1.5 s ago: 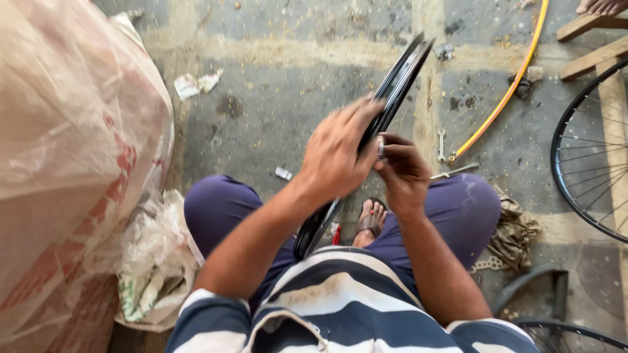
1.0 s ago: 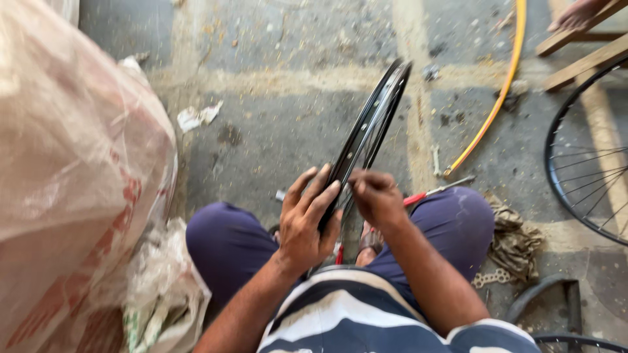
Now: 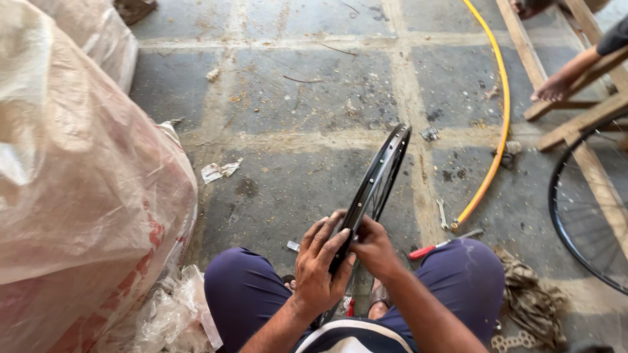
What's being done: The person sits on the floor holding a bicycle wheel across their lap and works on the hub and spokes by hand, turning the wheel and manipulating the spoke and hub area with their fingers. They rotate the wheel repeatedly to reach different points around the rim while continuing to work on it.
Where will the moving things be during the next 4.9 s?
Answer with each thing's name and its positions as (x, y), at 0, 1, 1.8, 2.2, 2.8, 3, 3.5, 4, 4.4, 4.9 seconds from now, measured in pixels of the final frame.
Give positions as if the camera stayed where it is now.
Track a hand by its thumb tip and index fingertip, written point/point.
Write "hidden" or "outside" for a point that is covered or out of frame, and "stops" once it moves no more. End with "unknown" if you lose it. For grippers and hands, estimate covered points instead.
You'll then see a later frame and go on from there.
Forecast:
black spoked bicycle wheel: (367, 204) (366, 215) (365, 217) (367, 219) (372, 197) (369, 197) (364, 199) (365, 202) (368, 213) (365, 215)
left hand: (350, 254)/(344, 229) (357, 265)/(323, 228) (360, 271)/(324, 231) (362, 270)/(329, 227) (354, 248)/(352, 221) (347, 259)/(343, 234) (348, 255)/(341, 230) (350, 258)/(341, 232) (356, 267)/(323, 229) (359, 269)/(324, 231)
right hand: (349, 242)/(349, 224) (358, 250)/(358, 230) (364, 250)/(368, 238) (381, 248)/(371, 237) (366, 230)/(364, 218) (365, 234)/(356, 227) (359, 242)/(361, 229) (353, 245)/(353, 219) (358, 251)/(358, 231) (361, 251)/(363, 238)

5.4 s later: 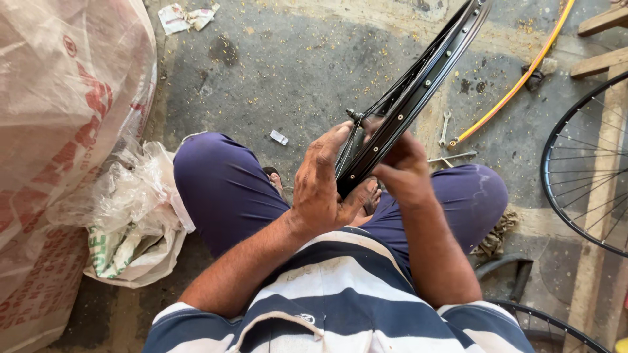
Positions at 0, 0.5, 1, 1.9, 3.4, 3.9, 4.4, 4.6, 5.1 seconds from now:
black spoked bicycle wheel: (396, 114) (397, 115) (401, 98) (388, 104) (388, 110) (392, 119) stops
small metal spoke key: hidden hidden (395, 125) (362, 148) hidden hidden hidden hidden hidden
left hand: (371, 181)/(343, 129) (372, 181)/(345, 129) (389, 138)/(400, 83) (359, 174)/(357, 137) (364, 178)/(363, 142) (370, 188)/(330, 131) (373, 191)/(333, 130) stops
right hand: (369, 154)/(373, 130) (391, 159)/(392, 142) (396, 142)/(400, 130) (348, 151)/(353, 127) (366, 156)/(375, 140) (360, 159)/(364, 133) (380, 160)/(388, 146) (363, 159)/(368, 135) (383, 166)/(386, 140)

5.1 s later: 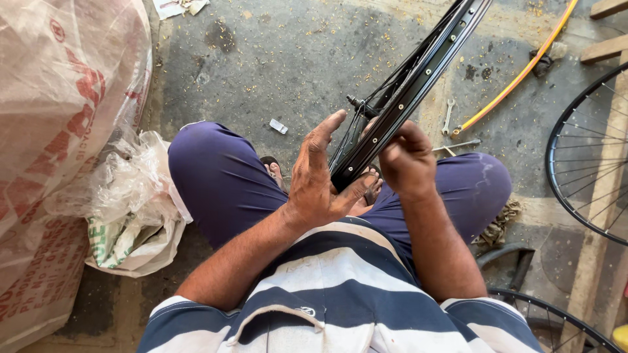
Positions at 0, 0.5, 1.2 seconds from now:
left hand: (371, 181)/(334, 118) (372, 183)/(336, 122) (383, 169)/(355, 103)
right hand: (384, 154)/(387, 127) (390, 146)/(390, 130) (381, 158)/(385, 145)

